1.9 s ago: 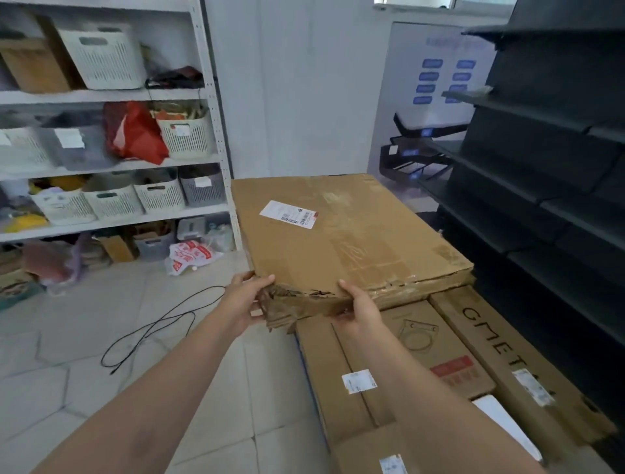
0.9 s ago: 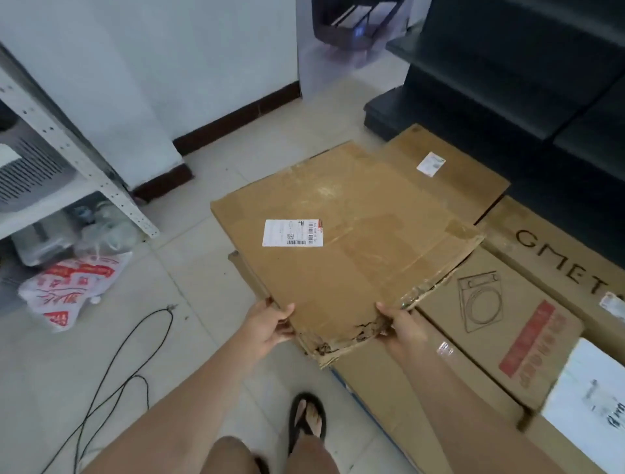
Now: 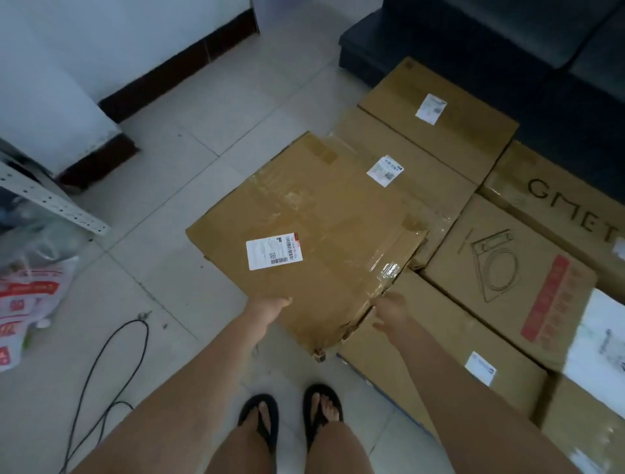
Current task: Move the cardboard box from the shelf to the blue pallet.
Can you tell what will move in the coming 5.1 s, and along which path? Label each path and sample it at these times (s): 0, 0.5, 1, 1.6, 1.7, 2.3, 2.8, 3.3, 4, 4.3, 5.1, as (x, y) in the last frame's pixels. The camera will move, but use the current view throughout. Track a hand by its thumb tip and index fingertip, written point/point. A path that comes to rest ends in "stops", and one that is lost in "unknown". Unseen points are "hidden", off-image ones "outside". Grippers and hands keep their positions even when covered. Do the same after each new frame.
left hand: (294, 296)/(274, 292) outside unknown
right hand: (368, 299)/(374, 292) outside unknown

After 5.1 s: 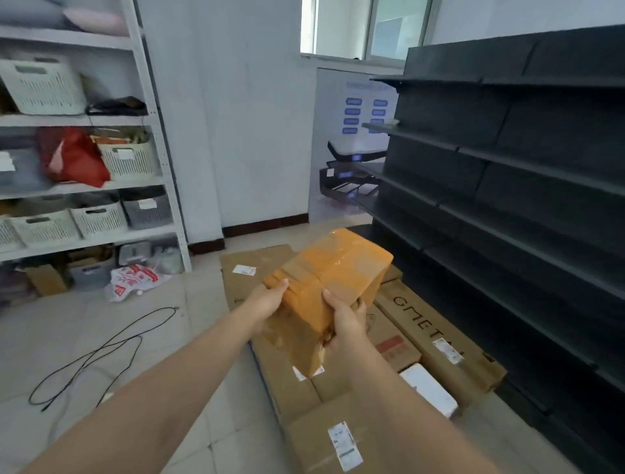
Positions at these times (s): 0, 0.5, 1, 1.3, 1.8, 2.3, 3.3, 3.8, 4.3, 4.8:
orange-taped cardboard box: (324, 291) (290, 269) (279, 289) (277, 306) stops
left hand: (289, 276)/(281, 285) (257, 258)/(257, 262) (255, 282)/(256, 286) (254, 301)/(253, 307) (256, 303)/(252, 309) (303, 225)/(307, 228) outside outside outside outside
right hand: (322, 291)/(353, 293) (271, 274)/(292, 282) (263, 292)/(277, 302) (263, 308)/(274, 314) (268, 305)/(279, 317) (320, 239)/(330, 245) outside outside outside outside

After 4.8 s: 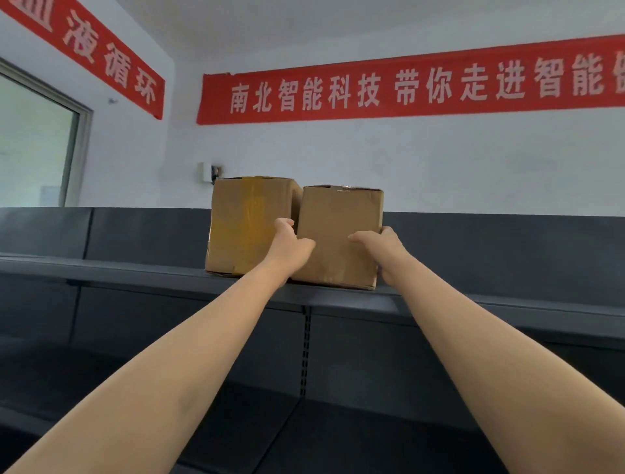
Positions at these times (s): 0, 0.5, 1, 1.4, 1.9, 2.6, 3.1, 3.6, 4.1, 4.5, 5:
small brown box with clear tape: (338, 237) (413, 277) hidden hidden hidden hidden hidden hidden hidden hidden hidden
left hand: (310, 247)/(292, 225) (371, 152)/(349, 222) unknown
right hand: (348, 238)/(371, 233) (545, 207)/(491, 273) unknown

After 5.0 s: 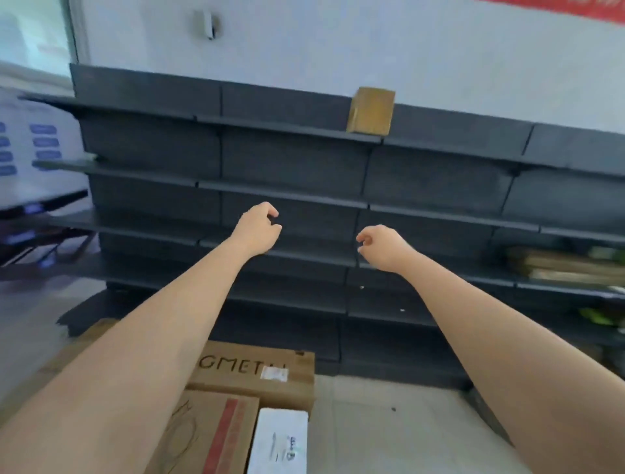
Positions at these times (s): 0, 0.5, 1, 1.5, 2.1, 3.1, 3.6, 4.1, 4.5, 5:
cardboard box with yellow tape cross: (371, 111) (371, 111) (371, 111) (371, 111) (378, 115) (364, 289) (317, 449) outside outside outside
left hand: (277, 225)/(276, 216) (452, 168)/(442, 155) (405, 145)/(399, 135) (370, 126)/(360, 117) (381, 107)/(362, 108) (364, 292)/(352, 299) outside outside outside outside
right hand: (362, 248)/(357, 241) (510, 187)/(500, 180) (442, 154)/(439, 149) (397, 129)/(396, 123) (393, 112)/(390, 114) (383, 283)/(375, 286) (332, 436)/(327, 443) outside outside outside

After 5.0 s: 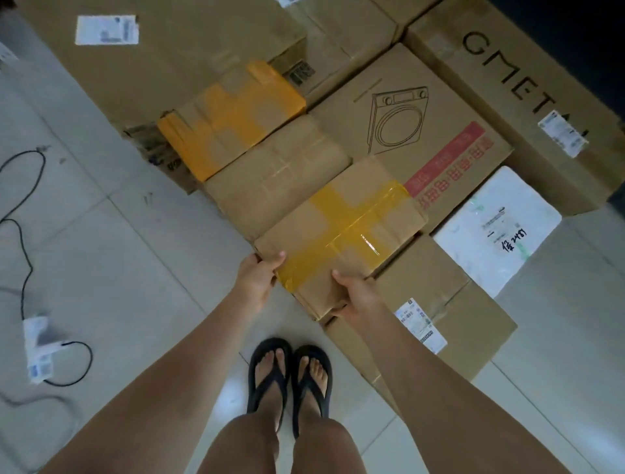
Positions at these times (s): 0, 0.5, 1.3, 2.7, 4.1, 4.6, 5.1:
cardboard box with yellow tape cross: (340, 236) (327, 231) stops
left hand: (287, 254)/(284, 253) (266, 227)/(246, 233) (491, 411)/(435, 389) (471, 291)/(434, 263) (548, 166)/(517, 116) (565, 79)/(519, 48) (507, 68)/(470, 62)
right hand: (326, 272)/(341, 271) (392, 255)/(406, 255) outside (553, 239)/(539, 227) (594, 94)/(583, 77) outside outside

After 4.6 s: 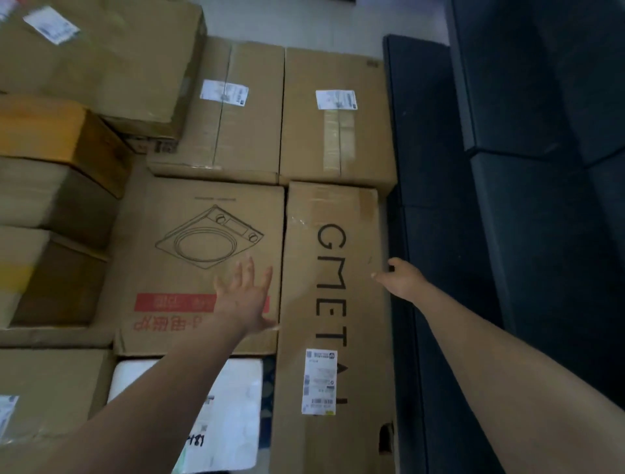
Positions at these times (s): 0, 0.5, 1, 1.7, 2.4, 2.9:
left hand: (278, 322)/(267, 260) (328, 278)/(300, 246) (327, 278)/(292, 250) (297, 302)/(253, 279) (163, 338)/(113, 308) (58, 342)/(69, 317)
right hand: (372, 270)/(383, 265) (376, 189)/(399, 187) (361, 188)/(377, 183) (355, 238)/(367, 223) (194, 320)/(225, 276) (132, 310)/(165, 280)

